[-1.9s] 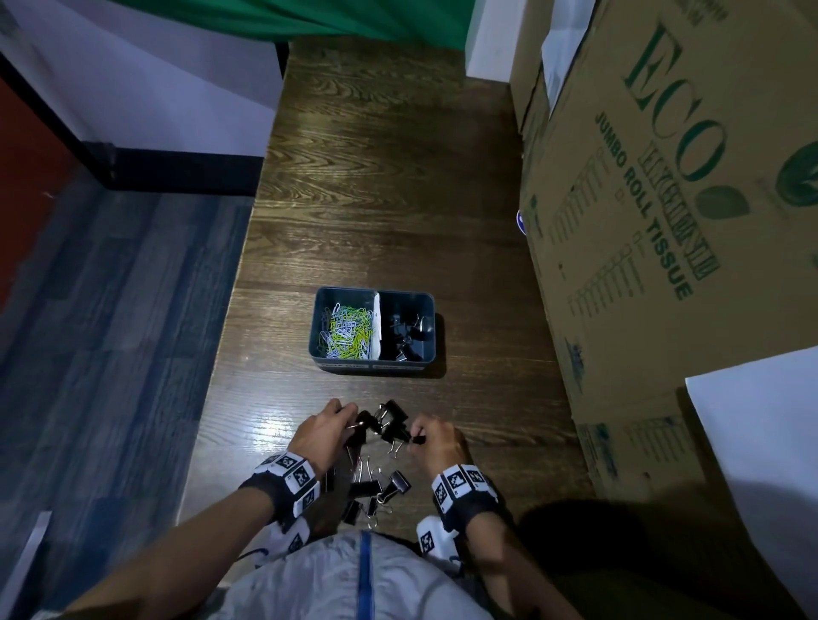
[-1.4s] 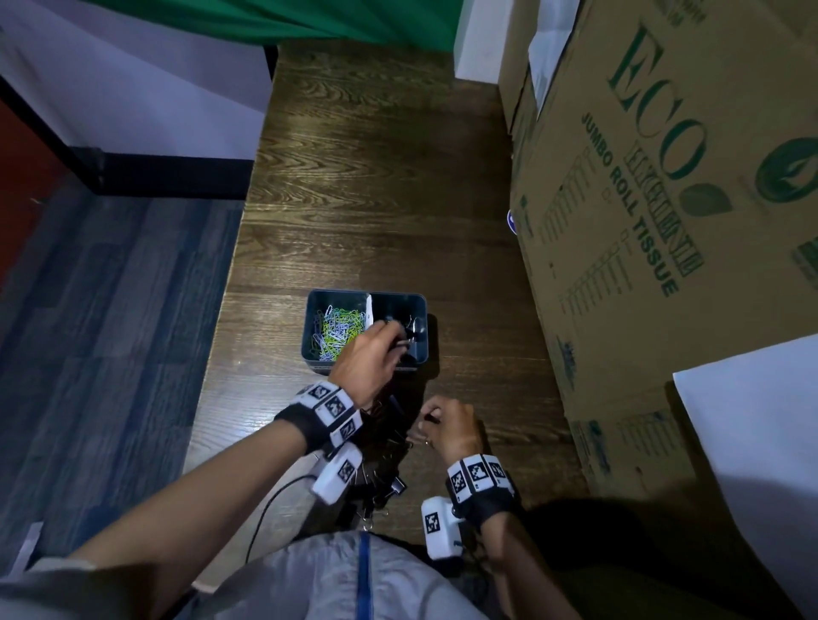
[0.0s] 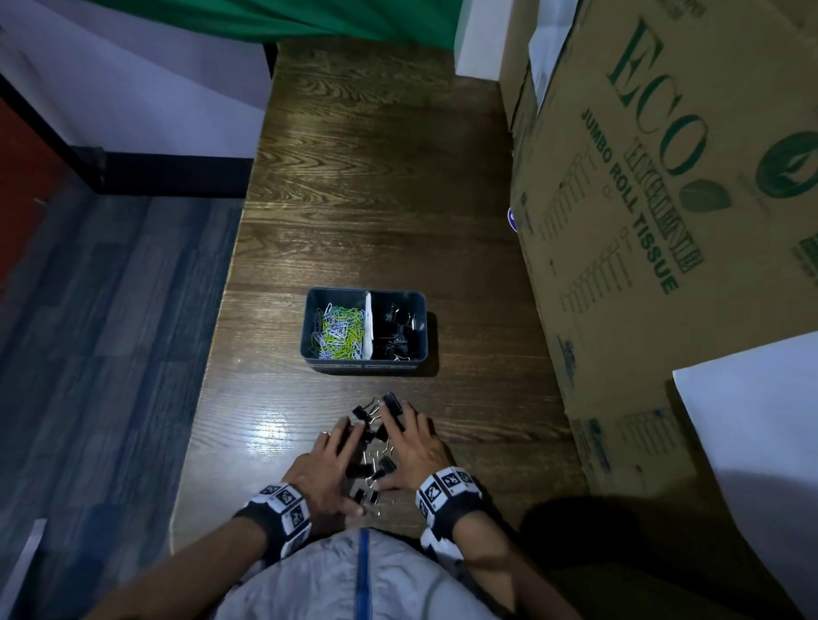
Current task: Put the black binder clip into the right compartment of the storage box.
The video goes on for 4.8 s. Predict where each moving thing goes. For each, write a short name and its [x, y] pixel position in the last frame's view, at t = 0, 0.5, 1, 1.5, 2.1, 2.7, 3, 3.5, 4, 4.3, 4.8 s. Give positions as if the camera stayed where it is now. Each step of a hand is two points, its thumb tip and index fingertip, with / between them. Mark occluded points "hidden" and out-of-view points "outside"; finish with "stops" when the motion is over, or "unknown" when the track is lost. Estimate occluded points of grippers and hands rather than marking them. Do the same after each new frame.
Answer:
black binder clip: hidden [352, 435] [379, 368] hidden hidden hidden hidden hidden hidden hidden hidden
black binder clip: hidden [402, 429] [423, 419] [412, 322] hidden hidden hidden hidden hidden hidden hidden
black binder clip: hidden hidden hidden hidden hidden [346, 434] [342, 443] [379, 354] hidden hidden hidden
black binder clip: hidden hidden hidden hidden hidden hidden [407, 444] [420, 419] [412, 316] hidden hidden
left hand: [364, 512]/[362, 418] [351, 451]/[349, 422] [387, 379]/[389, 366] [360, 417]/[360, 394] [342, 462]/[357, 415] [342, 445]/[340, 430] [338, 452]/[336, 435] [388, 361]/[382, 345] [363, 424]/[361, 393] [366, 449]/[369, 387] [358, 454]/[379, 416]
right hand: [377, 487]/[386, 402] [401, 442]/[396, 423] [421, 426]/[417, 416] [410, 330]/[412, 316] [384, 458]/[369, 402] [399, 437]/[403, 412] [399, 463]/[403, 427] [418, 422]/[416, 420] [408, 321]/[413, 315] [416, 423]/[438, 395] [414, 456]/[397, 420]

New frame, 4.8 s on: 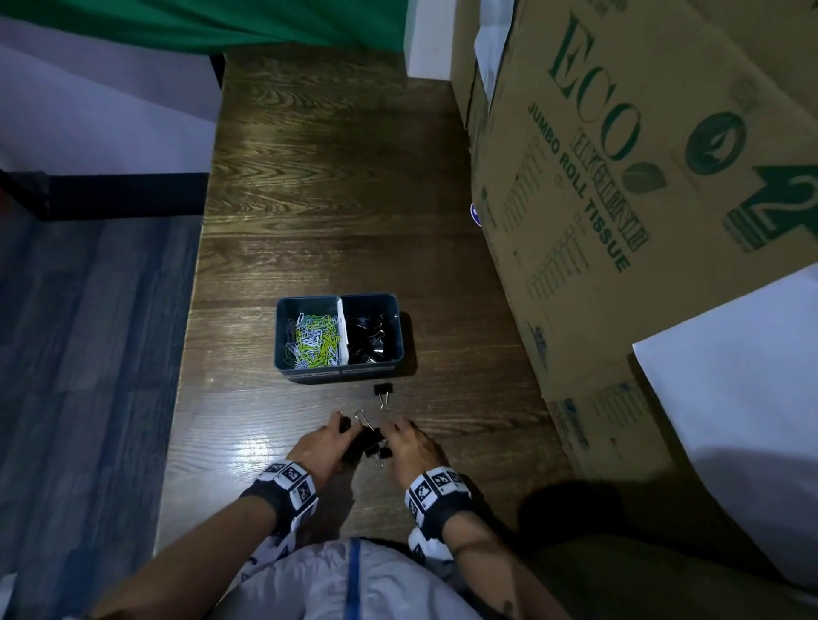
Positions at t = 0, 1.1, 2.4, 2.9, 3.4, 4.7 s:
black binder clip: [348, 426] [370, 336] hidden hidden hidden hidden
black binder clip: hidden hidden [344, 443] [376, 350] hidden hidden
black binder clip: hidden hidden [393, 434] [414, 442] [393, 326] hidden
left hand: [344, 461]/[362, 420] [366, 349]/[380, 329] [330, 464]/[340, 434] [379, 362]/[381, 346] [349, 445]/[345, 418] [360, 454]/[358, 431]
right hand: [400, 456]/[380, 422] [394, 410]/[402, 400] [386, 441]/[384, 413] [408, 448]/[414, 446] [390, 335]/[394, 321] [412, 436]/[403, 416]

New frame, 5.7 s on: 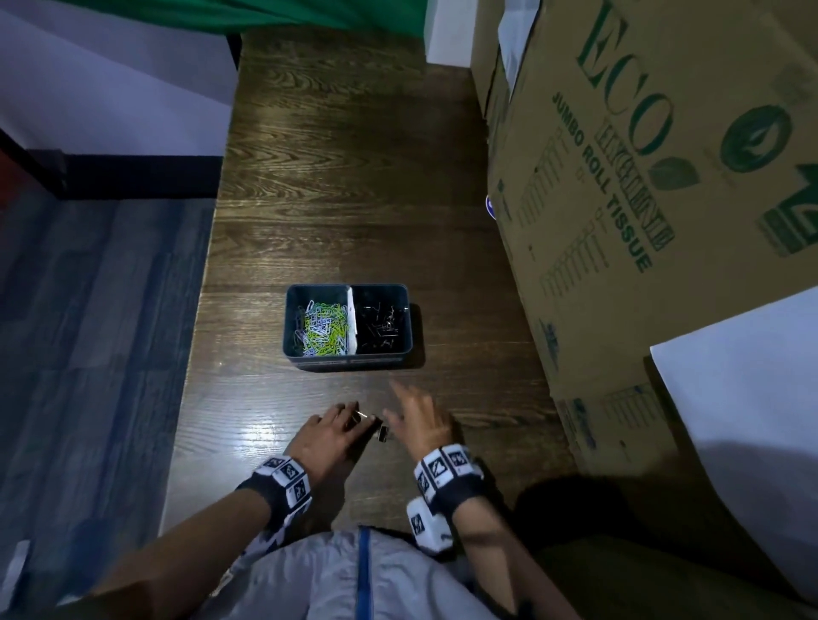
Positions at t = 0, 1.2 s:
black binder clip: [367, 422] [373, 328]
small black binder clip: [383, 433] [407, 404]
left hand: [354, 451]/[369, 415] [377, 344]/[376, 313]
right hand: [387, 410]/[392, 380] [398, 411]/[400, 402]

